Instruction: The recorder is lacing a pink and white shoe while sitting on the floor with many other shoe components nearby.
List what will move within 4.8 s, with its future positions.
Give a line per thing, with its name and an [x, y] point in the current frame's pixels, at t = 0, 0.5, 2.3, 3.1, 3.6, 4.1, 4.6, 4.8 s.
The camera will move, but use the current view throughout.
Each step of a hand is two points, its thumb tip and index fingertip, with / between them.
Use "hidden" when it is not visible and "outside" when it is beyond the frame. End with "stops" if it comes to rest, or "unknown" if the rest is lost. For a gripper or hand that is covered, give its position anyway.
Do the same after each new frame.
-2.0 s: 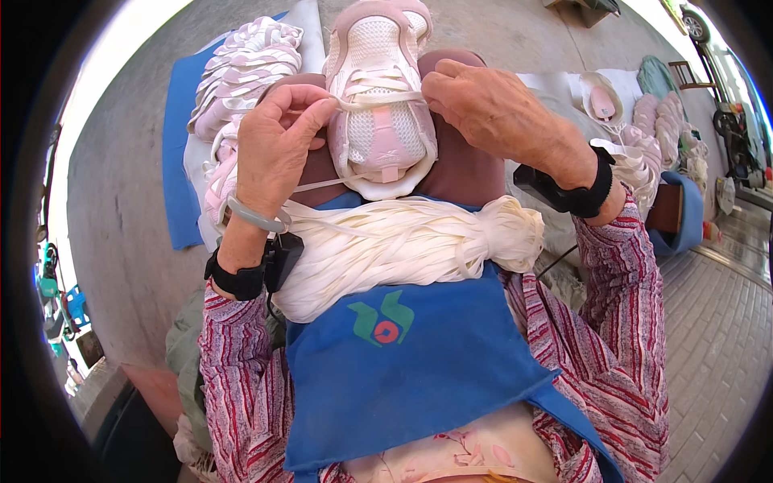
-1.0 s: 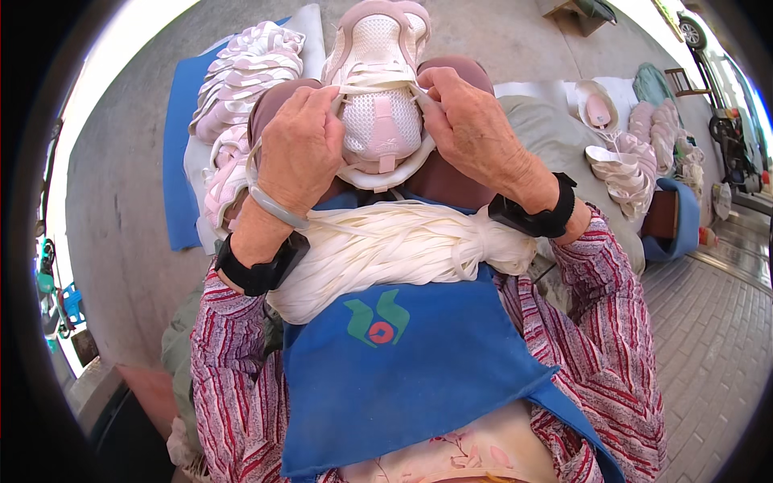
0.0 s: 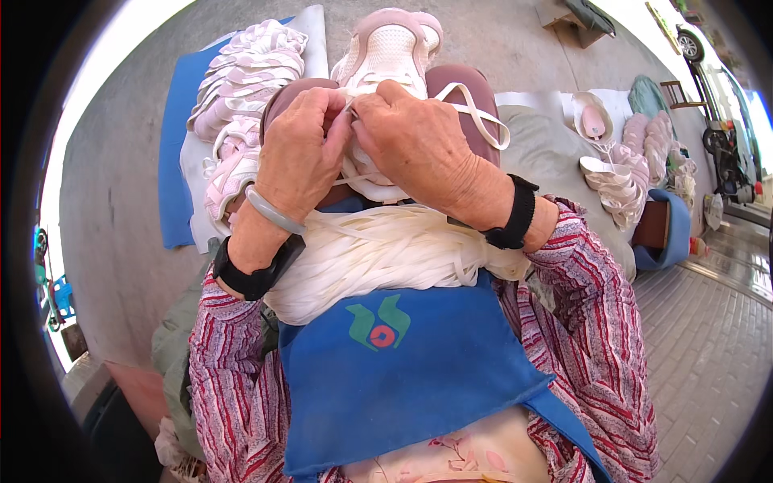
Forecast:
pink and white shoe upper: [384, 80] [384, 89] [385, 100] [384, 105] [384, 102] [387, 103] [390, 82] [398, 106]
white shoelace: [358, 97] [371, 101] [384, 93] [375, 96] [382, 90] [383, 93] [351, 111] [396, 103]
left hand: [347, 112]/[341, 106] [354, 132]/[356, 113] [366, 136]/[367, 116] [368, 123]/[366, 113] [371, 132]/[369, 115] [374, 133]/[374, 120] [296, 131]/[302, 128] [304, 112]/[314, 101]
right hand: [363, 131]/[370, 116] [380, 150]/[383, 135] [407, 128]/[405, 122] [405, 124]/[397, 115] [407, 125]/[404, 108] [411, 131]/[410, 120] [365, 153]/[367, 145] [300, 280]/[312, 268]

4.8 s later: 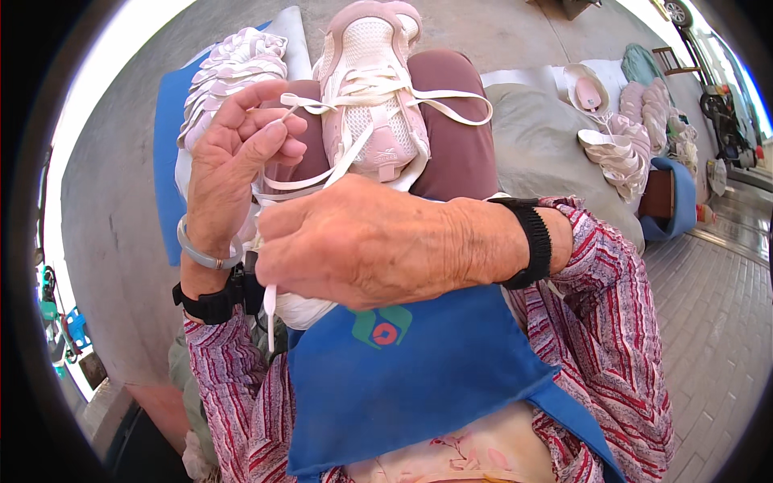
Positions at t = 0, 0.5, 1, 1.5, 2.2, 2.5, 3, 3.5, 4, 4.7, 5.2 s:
white shoelace: [372, 97] [370, 96] [372, 93] [364, 86] [368, 111] [349, 118] [369, 112] [374, 108] [370, 104] [370, 113] [370, 114]
left hand: [278, 120]/[288, 106] [352, 137]/[348, 128] [353, 128]/[345, 125] [353, 124]/[352, 115] [329, 170]/[310, 157] [326, 183]/[311, 182] [167, 219]/[176, 228] [312, 115]/[304, 99] [336, 116]/[332, 123] [334, 150]/[317, 162] [336, 113]/[329, 116]
right hand: [290, 293]/[303, 278] [298, 332]/[294, 320] [411, 118]/[405, 110] [391, 116]/[389, 106] [438, 103]/[436, 99] [388, 110]/[387, 110] [608, 109]/[605, 110] [477, 89]/[474, 83] [404, 128]/[411, 119] [415, 129]/[423, 108] [437, 123]/[434, 121]

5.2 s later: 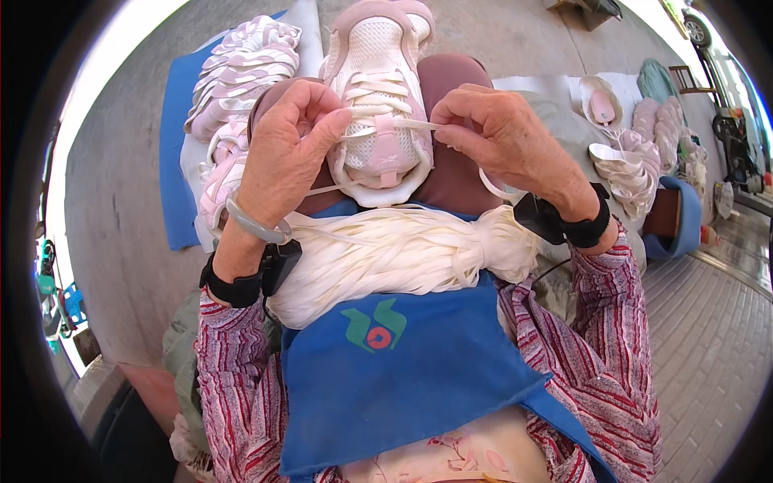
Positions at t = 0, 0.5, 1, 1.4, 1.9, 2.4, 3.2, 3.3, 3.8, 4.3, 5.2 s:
pink and white shoe upper: [380, 104] [378, 105] [381, 104] [380, 104] [380, 100] [379, 102] [380, 106] [383, 105] [381, 100] [379, 101] [371, 89]
white shoelace: [380, 118] [378, 120] [382, 118] [379, 117] [380, 115] [379, 114] [380, 116] [383, 115] [382, 108] [379, 110] [361, 95]
left hand: [347, 115]/[340, 117] [335, 112]/[334, 121] [230, 167]/[225, 200] [89, 232]/[96, 242] [104, 221]/[104, 192] [322, 154]/[323, 156] [326, 127]/[325, 127] [339, 122]/[336, 119] [333, 142]/[328, 105] [331, 141]/[327, 122] [334, 140]/[335, 126]
right hand: [448, 132]/[445, 129] [458, 142]/[454, 141] [477, 130]/[479, 125] [495, 95]/[489, 89] [459, 133]/[449, 124] [436, 121]/[430, 111] [430, 123]/[430, 110] [422, 124]/[428, 108] [427, 142]/[438, 130] [428, 139]/[425, 123] [364, 146]/[368, 128]

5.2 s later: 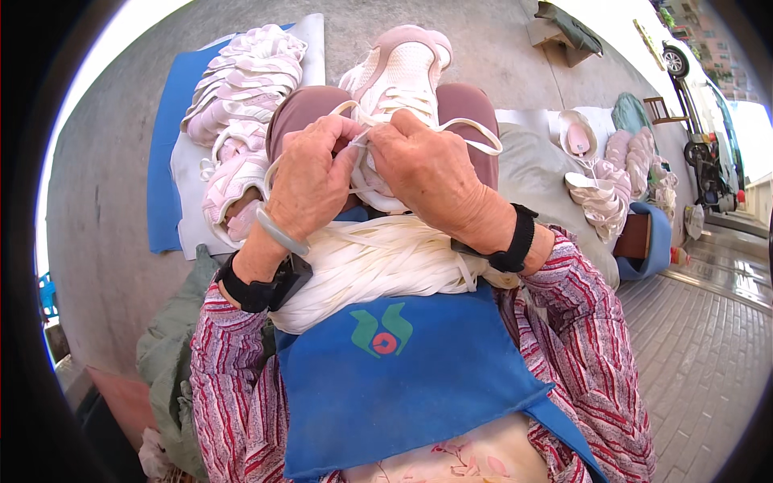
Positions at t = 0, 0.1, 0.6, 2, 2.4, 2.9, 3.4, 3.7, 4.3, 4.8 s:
pink and white shoe upper: [394, 106] [395, 100] [410, 115] [420, 116] [425, 116] [423, 117] [419, 118] [414, 117] [407, 116] [406, 120]
white shoelace: [384, 111] [382, 107] [407, 124] [419, 126] [441, 126] [422, 126] [417, 129] [410, 128] [403, 130] [402, 133]
left hand: [353, 149]/[354, 137] [360, 155]/[359, 137] [392, 155]/[415, 190] [366, 127]/[360, 122] [345, 118]/[343, 141] [366, 126]/[362, 118] [361, 125]/[355, 144] [362, 162]/[363, 194] [401, 197]/[404, 200] [365, 196]/[358, 209]
right hand: [381, 158]/[387, 141] [377, 157]/[386, 137] [374, 328]/[389, 318] [441, 240]/[420, 260] [481, 266]/[457, 291] [435, 279]/[417, 297] [429, 320]/[424, 333] [353, 309]/[359, 295] [458, 144]/[455, 141] [441, 142]/[439, 144]

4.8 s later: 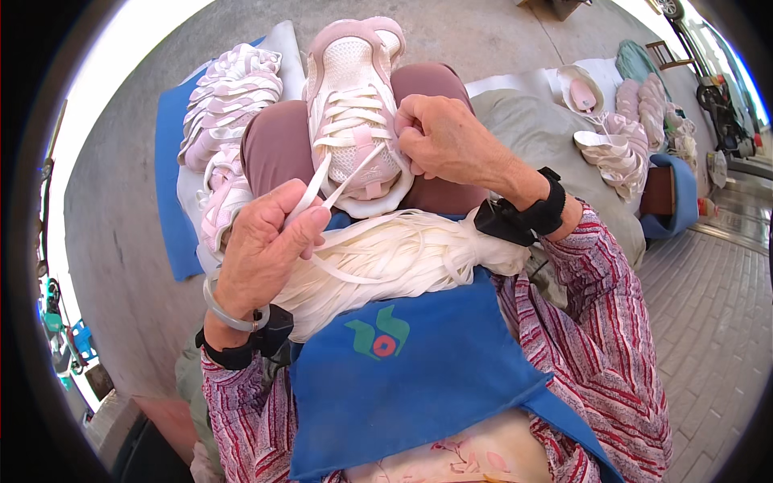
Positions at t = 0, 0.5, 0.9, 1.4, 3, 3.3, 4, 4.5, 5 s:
left hand: [325, 210]/[326, 221] [415, 246]/[408, 258] [406, 260]/[403, 272] [355, 199]/[391, 209] [323, 159]/[323, 144] [332, 159]/[330, 148] [325, 161]/[317, 157] [316, 138]/[309, 136] [333, 155]/[319, 157]
right hand: [406, 130]/[408, 132] [390, 197]/[391, 192] [387, 202]/[393, 205] [374, 268]/[386, 254] [397, 142]/[401, 136] [403, 129]/[408, 113] [385, 117]/[391, 108] [390, 121]/[395, 111] [406, 101]/[403, 104]

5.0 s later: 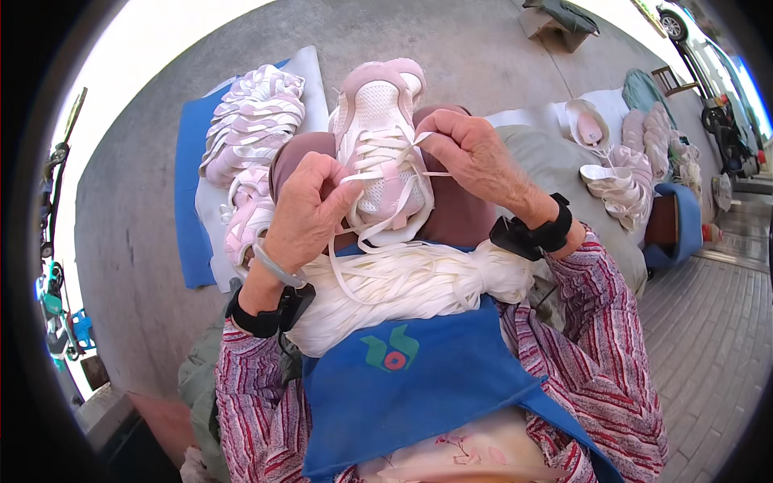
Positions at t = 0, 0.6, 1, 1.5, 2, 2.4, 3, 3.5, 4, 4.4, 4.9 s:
left hand: [361, 182]/[348, 184] [358, 138]/[339, 142] [355, 222]/[338, 222] [369, 225]/[378, 230] [366, 230]/[371, 235] [392, 269]/[392, 262] [290, 205]/[296, 223] [282, 201]/[294, 216] [312, 203]/[321, 231] [399, 204]/[403, 208] [406, 197]/[412, 191]
right hand: [429, 139]/[426, 141] [458, 136]/[467, 126] [429, 212]/[411, 201] [385, 221]/[390, 208] [391, 249]/[387, 234] [395, 219]/[401, 235] [477, 178]/[480, 183] [476, 216]/[468, 199] [464, 184]/[460, 180] [442, 184]/[437, 181] [438, 192]/[438, 188]

